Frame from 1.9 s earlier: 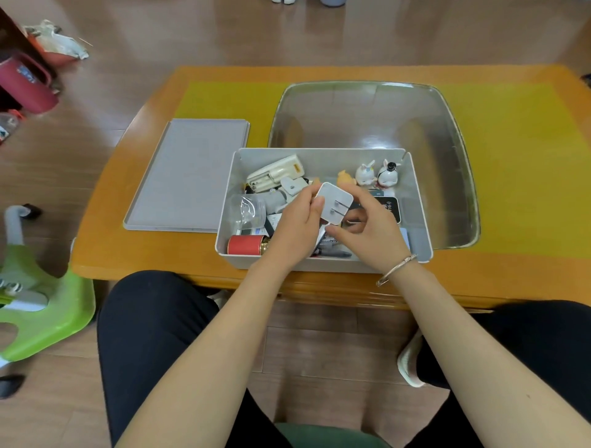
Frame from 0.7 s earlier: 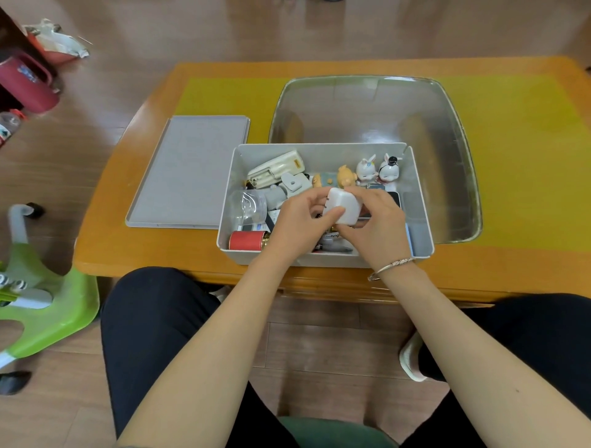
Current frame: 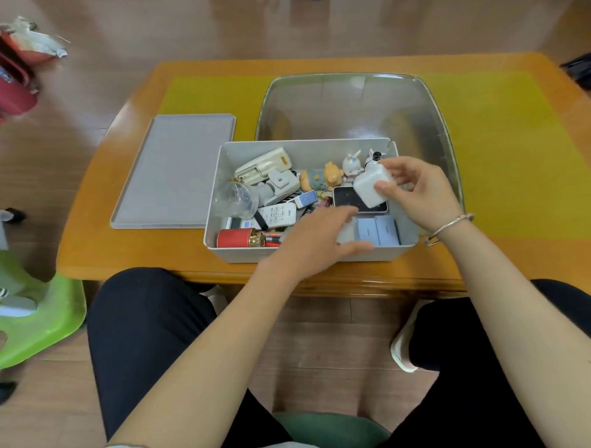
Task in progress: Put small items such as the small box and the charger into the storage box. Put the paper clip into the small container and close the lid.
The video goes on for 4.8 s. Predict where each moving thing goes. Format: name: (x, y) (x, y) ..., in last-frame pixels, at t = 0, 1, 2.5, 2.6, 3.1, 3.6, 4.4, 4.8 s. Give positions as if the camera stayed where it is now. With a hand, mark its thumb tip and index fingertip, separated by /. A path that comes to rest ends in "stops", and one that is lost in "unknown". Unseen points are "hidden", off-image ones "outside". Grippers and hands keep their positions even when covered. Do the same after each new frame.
white charger: (372, 185) (387, 232) stops
small clear plastic container: (235, 200) (235, 200) (235, 200) (235, 200) (238, 201) (243, 203) (222, 176) (223, 178)
clear round container lid: (242, 200) (242, 200) (242, 200) (242, 200) (245, 201) (247, 202) (226, 175) (227, 177)
white remote with colored buttons: (275, 216) (275, 216) (275, 216) (275, 216) (275, 216) (272, 217) (304, 197) (292, 223)
left hand: (370, 242)/(357, 205) (359, 246)/(374, 216) (354, 245)/(376, 224) (361, 258)/(367, 228) (247, 202)/(235, 174) (251, 216)/(241, 179) (239, 193)/(208, 156) (239, 195)/(214, 159)
right hand: (376, 183)/(377, 163) (391, 209)/(371, 212) (398, 210)/(369, 207) (390, 207)/(365, 197) (312, 218)/(300, 200) (272, 227)/(278, 207) (324, 202)/(325, 177) (310, 232)/(306, 210)

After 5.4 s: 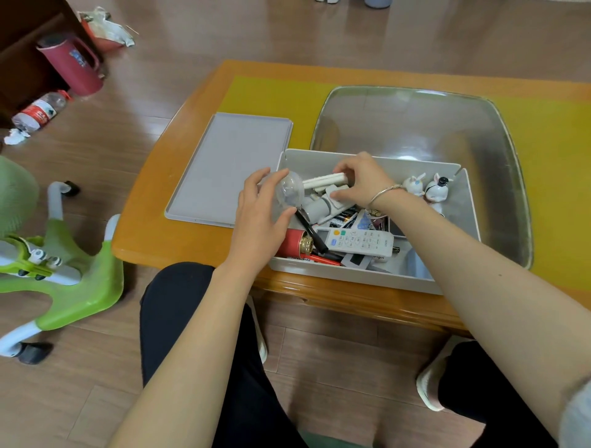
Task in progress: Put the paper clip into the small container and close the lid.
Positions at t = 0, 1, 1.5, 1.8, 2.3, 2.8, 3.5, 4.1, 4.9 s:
small clear plastic container: (289, 189) (303, 200) (296, 218) (292, 226) (292, 226) (292, 226) (299, 215) (305, 194) (386, 187)
clear round container lid: (293, 188) hidden hidden hidden hidden hidden hidden (309, 194) (391, 185)
cream remote with display: (323, 181) (347, 238) (344, 233) (344, 233) (340, 230) (339, 234) stops
left hand: (292, 208)/(285, 171) (308, 202)/(311, 179) (341, 204)/(349, 191) (324, 207)/(320, 202) (323, 210)/(331, 205) (313, 208)/(327, 208) (304, 232)/(312, 203) (308, 204)/(318, 177) (361, 219)/(358, 161)
right hand: (330, 197)/(335, 179) (361, 235)/(356, 228) (388, 212)/(366, 198) (384, 210)/(370, 206) (372, 213)/(353, 220) (348, 239)/(356, 234) (369, 222)/(357, 216) (373, 206)/(357, 201) (381, 174)/(379, 177)

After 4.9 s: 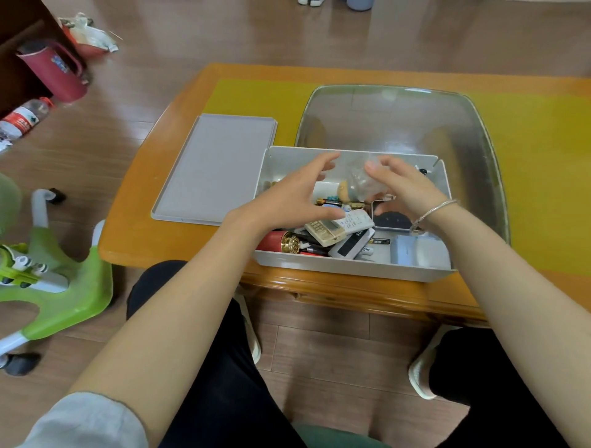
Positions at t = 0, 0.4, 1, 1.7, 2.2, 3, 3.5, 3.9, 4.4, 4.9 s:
small clear plastic container: (366, 178) (398, 201) (396, 207) (394, 215) stops
clear round container lid: (369, 176) (398, 198) (397, 205) (396, 213) stops
cream remote with display: (324, 230) (325, 228) (296, 162) (261, 176) (268, 181) (312, 192) (359, 241) (365, 254) stops
small pink and green box: hidden hidden (302, 222) (302, 222) (301, 220) (360, 167) (373, 172) (377, 173) (367, 170) (330, 177)
left hand: (343, 210)/(339, 155) (301, 226)/(335, 213) (296, 181)/(293, 151) (260, 192)/(255, 162) (266, 197)/(255, 168) (308, 202)/(304, 171) (357, 247)/(364, 218) (335, 201)/(341, 181) (310, 203)/(341, 195) (298, 210)/(323, 206)
right hand: (360, 166)/(360, 169) (385, 218)/(388, 181) (352, 204)/(346, 193) (314, 209)/(295, 213) (293, 228)/(300, 217) (366, 155)/(358, 154) (384, 160)/(383, 151) (384, 164)/(386, 158) (379, 166)/(377, 156) (334, 166)/(334, 160)

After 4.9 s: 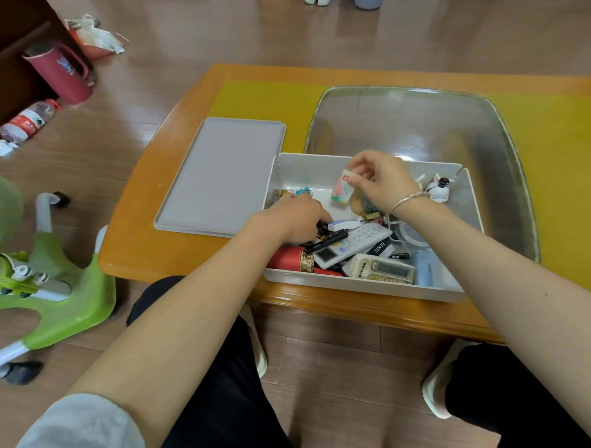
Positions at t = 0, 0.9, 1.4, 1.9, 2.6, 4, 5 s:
small pink and green box: (344, 188) (344, 195) stops
red cylinder with gold cap: (291, 259) (291, 259) (291, 259) (291, 259) (287, 261) (359, 176) (316, 189)
left hand: (308, 221)/(335, 216) (328, 207)/(335, 198) (331, 206)/(335, 196) (337, 206)/(336, 194) (268, 211)/(266, 184) (348, 214)/(309, 202) (338, 215)/(305, 213)
right hand: (348, 175)/(347, 168) (361, 203)/(363, 186) (369, 198)/(371, 191) (369, 198)/(373, 193) (295, 256)/(299, 237) (355, 182)/(367, 161) (330, 197)/(324, 166)

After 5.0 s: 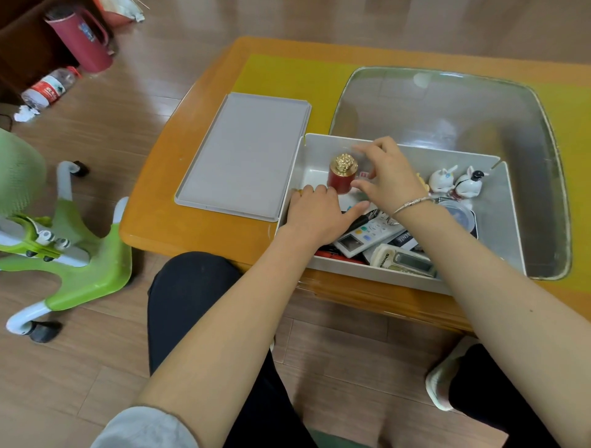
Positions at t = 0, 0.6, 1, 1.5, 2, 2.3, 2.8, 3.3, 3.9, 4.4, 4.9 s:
white remote with colored buttons: (368, 234) (368, 234) (368, 234) (368, 234) (368, 234) (368, 234) (368, 234) (385, 235) (392, 228) (359, 191) (339, 198)
cream remote with display: (406, 261) (406, 261) (406, 261) (406, 261) (406, 261) (406, 261) (406, 261) (406, 261) (406, 261) (403, 259) (428, 214)
red cylinder with gold cap: (342, 174) (346, 169) (345, 174) (347, 169) (354, 172) (355, 171) (353, 175) (359, 176) stops
black pen: (358, 223) (358, 223) (358, 223) (358, 223) (358, 223) (358, 223) (358, 223) (369, 227) (374, 216) (325, 212) (310, 213)
left hand: (363, 202)/(327, 198) (356, 179)/(335, 158) (328, 182)/(340, 149) (347, 176)/(344, 151) (352, 181)/(350, 154) (351, 181)/(352, 154) (339, 183)/(339, 150) (367, 234)/(368, 209) (374, 224)/(368, 217) (340, 185)/(326, 179) (323, 186)/(305, 160)
right hand: (356, 183)/(352, 150) (383, 194)/(360, 187) (384, 196)/(366, 193) (379, 200)/(364, 197) (379, 201)/(361, 195) (378, 200)/(362, 191) (398, 194)/(372, 188) (459, 222)/(434, 216) (461, 225)/(439, 218) (398, 264)/(398, 247) (420, 204)/(429, 208)

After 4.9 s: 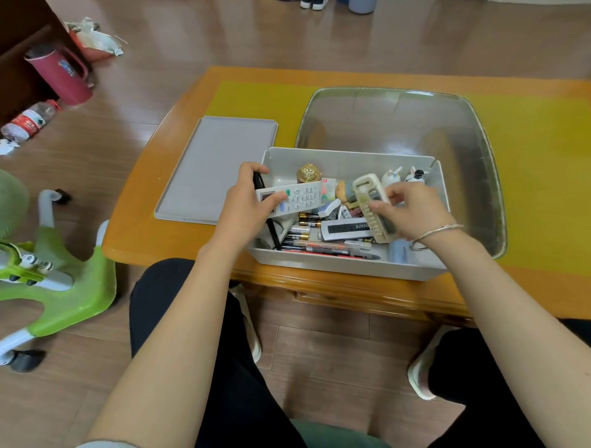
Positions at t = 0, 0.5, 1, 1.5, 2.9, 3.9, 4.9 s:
small clear plastic container: (398, 212) (398, 212) (397, 215) (364, 197) (342, 212) (268, 170) (273, 179)
clear round container lid: (398, 210) (398, 210) (398, 212) (370, 195) (350, 209) (391, 208) (400, 213)
white remote with colored buttons: (293, 198) (308, 225) (350, 250) (355, 252) stops
cream remote with display: (376, 208) (402, 200) hidden hidden hidden hidden hidden
black pen: (267, 211) (282, 208) (296, 230) hidden hidden (306, 244) (306, 244)
small blue binder clip: (289, 196) (289, 196) (289, 196) (289, 196) (289, 196) hidden (319, 199)
left hand: (283, 190)/(266, 169) (308, 223)/(304, 211) (331, 238)/(320, 227) (339, 223)/(332, 190) (349, 229)/(335, 193) (288, 186)/(253, 155) (291, 193)/(258, 163)
right hand: (368, 201)/(377, 204) (400, 182)/(397, 188) (390, 218)/(397, 194) (362, 207)/(372, 186) (342, 202)/(333, 186) (373, 205)/(373, 197) (324, 190)/(326, 197)

